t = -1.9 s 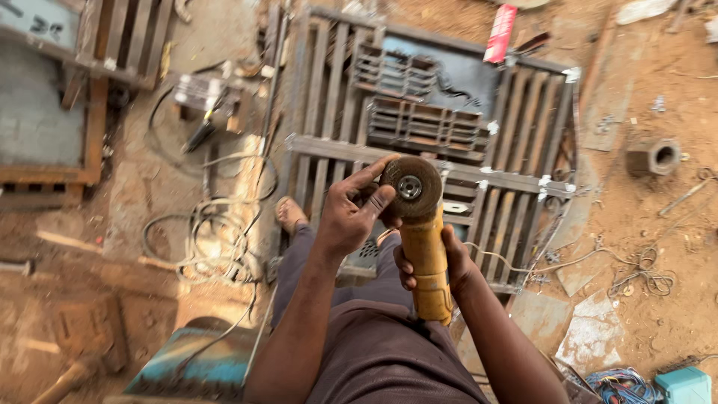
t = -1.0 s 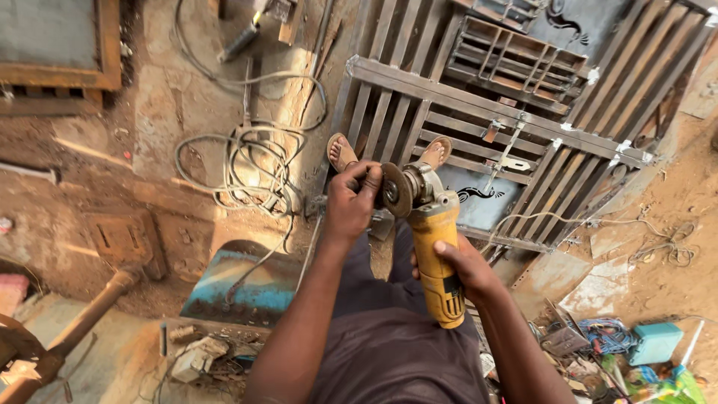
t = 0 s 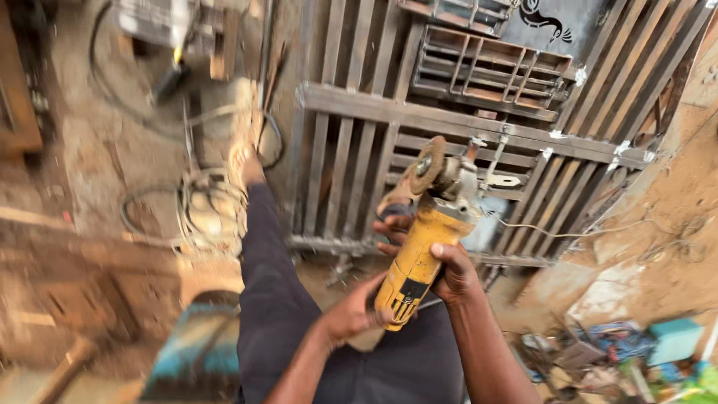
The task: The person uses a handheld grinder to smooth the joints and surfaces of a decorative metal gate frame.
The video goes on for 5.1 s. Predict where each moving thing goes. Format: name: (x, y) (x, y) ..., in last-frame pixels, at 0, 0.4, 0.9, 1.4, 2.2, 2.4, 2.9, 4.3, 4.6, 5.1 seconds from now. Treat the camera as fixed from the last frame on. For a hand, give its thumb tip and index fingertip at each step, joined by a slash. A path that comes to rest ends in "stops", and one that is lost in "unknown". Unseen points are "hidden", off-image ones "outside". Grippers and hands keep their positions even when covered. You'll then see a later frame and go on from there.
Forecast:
yellow angle grinder: (427, 233) (403, 230) (387, 209) (356, 182) (350, 176) (353, 176) (356, 179) (358, 175) stops
left hand: (387, 319)/(404, 278) (358, 312)/(374, 306) (364, 280)/(364, 258) (365, 209)/(340, 190) (368, 209)/(340, 191) (367, 210)/(342, 193) (369, 208)/(346, 192) (370, 205)/(343, 182) (370, 200)/(345, 179) (367, 194)/(346, 176)
right hand: (437, 250)/(410, 220) (415, 235)/(391, 203) (373, 206)/(379, 197) (343, 186)/(362, 177) (338, 183)/(360, 170) (340, 181)/(362, 174) (342, 185)/(365, 176) (342, 177)/(363, 168) (344, 173)/(364, 162) (344, 172)/(366, 163)

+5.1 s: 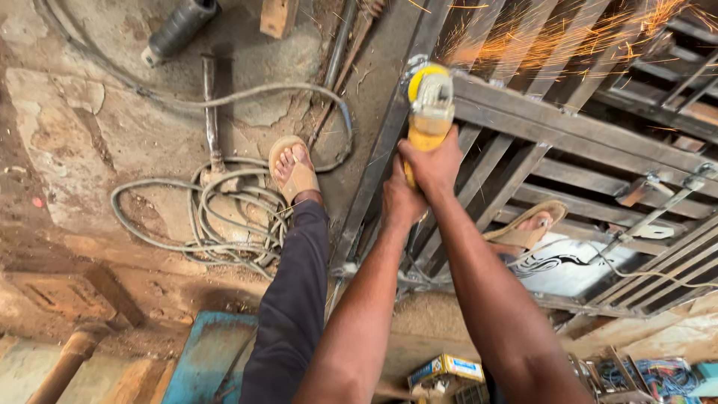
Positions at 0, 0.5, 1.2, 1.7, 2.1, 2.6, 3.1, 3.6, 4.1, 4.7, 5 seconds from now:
yellow angle grinder: (425, 137) (421, 132) (418, 138) (418, 126) (411, 122) (406, 127) (410, 127) (414, 126) (410, 123) (413, 117) (411, 107)
left hand: (436, 176)/(404, 144) (437, 173)/(399, 138) (431, 183)/(394, 146) (429, 177)/(395, 143) (431, 173)/(395, 142) (429, 173)/(393, 143) (431, 171)/(394, 140) (431, 172)/(392, 137) (428, 167)/(393, 138) (431, 166)/(394, 131) (430, 153)/(395, 122)
right hand: (404, 141)/(436, 127) (399, 136)/(432, 119) (396, 143)/(427, 129) (396, 127)/(427, 114) (391, 128)/(421, 115) (387, 135)/(418, 119) (389, 132)/(420, 120) (393, 131)/(423, 119) (391, 129)/(423, 113) (392, 121)/(422, 108) (391, 111)/(424, 92)

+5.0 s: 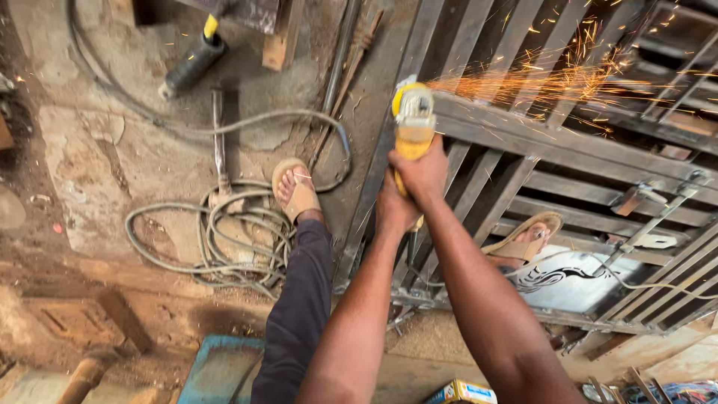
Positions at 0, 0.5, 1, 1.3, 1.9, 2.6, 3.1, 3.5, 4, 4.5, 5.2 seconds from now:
yellow angle grinder: (412, 149) (403, 158) (413, 160) (404, 161) (411, 154) (482, 124) (509, 113) (508, 111) (505, 106) (509, 106) (505, 102)
left hand: (431, 190)/(397, 162) (426, 198)/(393, 171) (433, 202)/(395, 171) (426, 199)/(393, 170) (425, 192)/(395, 164) (481, 168)/(449, 125) (516, 157)/(483, 113) (519, 149)/(480, 107) (520, 147)/(476, 105) (518, 151)/(480, 109) (514, 146)/(474, 104)
right hand: (394, 153)/(423, 136) (385, 164)/(416, 151) (394, 165)/(424, 152) (389, 165)/(416, 156) (394, 155)/(419, 149) (460, 116)/(488, 118) (489, 107)/(519, 107) (487, 105)/(520, 106) (486, 100)/(519, 98) (487, 103)/(518, 103) (485, 96)/(513, 100)

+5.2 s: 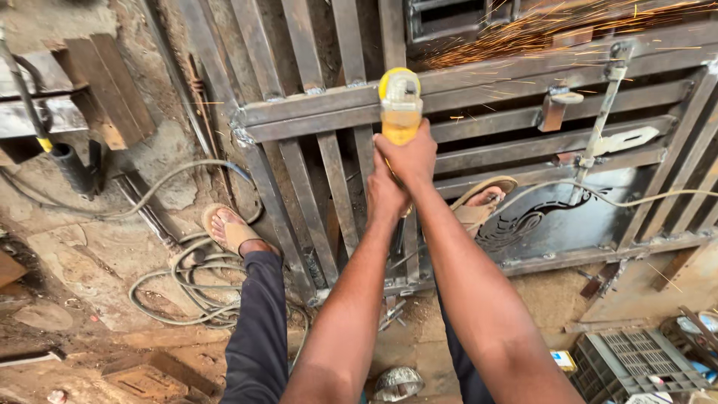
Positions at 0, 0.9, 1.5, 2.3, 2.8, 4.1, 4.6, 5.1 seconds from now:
yellow angle grinder: (399, 134) (396, 124) (396, 123) (395, 123) (398, 123) (402, 108) (402, 109) (406, 130)
left hand: (419, 173)/(374, 142) (419, 163)/(376, 138) (417, 160)/(370, 130) (418, 164)/(370, 132) (419, 163)/(374, 134) (425, 148)/(382, 122) (425, 148)/(378, 118) (431, 171)/(379, 139)
right hand: (378, 135)/(409, 127) (375, 128)/(407, 115) (375, 125)/(406, 115) (374, 127)/(405, 116) (377, 124)/(405, 114) (382, 111)/(412, 99) (380, 113)/(411, 100) (386, 134)/(414, 119)

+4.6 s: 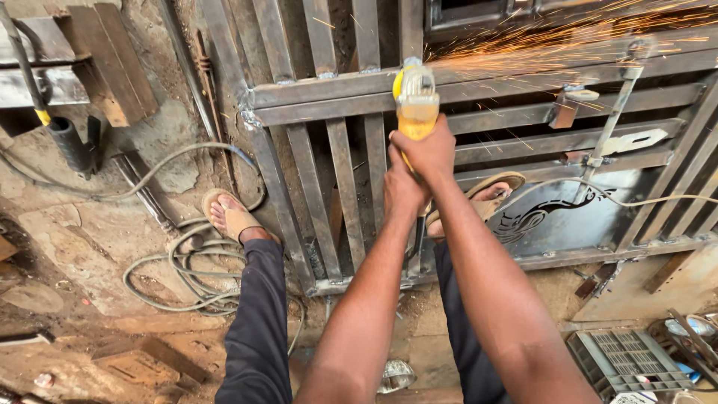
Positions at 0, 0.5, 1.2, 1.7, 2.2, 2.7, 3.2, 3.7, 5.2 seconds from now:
yellow angle grinder: (416, 129) (419, 149) (434, 196) (421, 241) (401, 291) (374, 249) (359, 280) (360, 260) (338, 186)
left hand: (437, 168)/(392, 137) (442, 190)/(392, 157) (446, 238)/(404, 196) (440, 294)/(387, 244) (403, 310)/(355, 251) (391, 318)/(342, 230) (387, 327)/(337, 267) (385, 305)/(338, 253) (356, 235)/(323, 192)
right hand: (395, 133)/(425, 121) (399, 153)/(427, 139) (411, 196)/(441, 184) (397, 247)/(429, 223) (367, 293)/(406, 269) (467, 298)/(598, 219) (375, 199)/(418, 157) (378, 193)/(412, 155) (315, 196)/(339, 172)

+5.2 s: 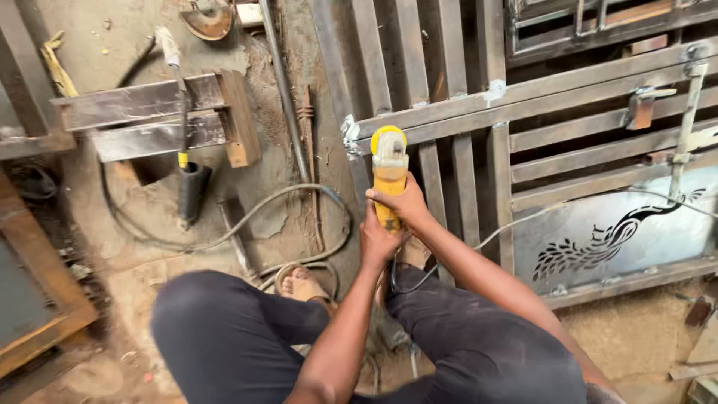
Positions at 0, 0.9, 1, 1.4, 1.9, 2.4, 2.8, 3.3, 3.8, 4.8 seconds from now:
yellow angle grinder: (388, 185) (387, 185) (385, 180) (383, 180) (388, 178) (383, 181) (383, 181) (380, 177) (384, 175) (376, 168)
left hand: (409, 227)/(376, 192) (409, 222)/(371, 191) (408, 222)/(367, 192) (409, 223)/(368, 192) (407, 220)/(369, 186) (402, 220)/(365, 187) (397, 223)/(363, 186) (395, 216)/(361, 183) (397, 219)/(370, 187) (400, 205)/(365, 178)
right hand: (370, 195)/(386, 176) (371, 194)/(391, 174) (370, 196)/(389, 175) (371, 195)/(386, 173) (373, 190)/(396, 171) (367, 191)/(392, 174) (367, 192)/(390, 174) (362, 190)/(388, 171) (364, 186)/(389, 169) (362, 180)/(382, 158)

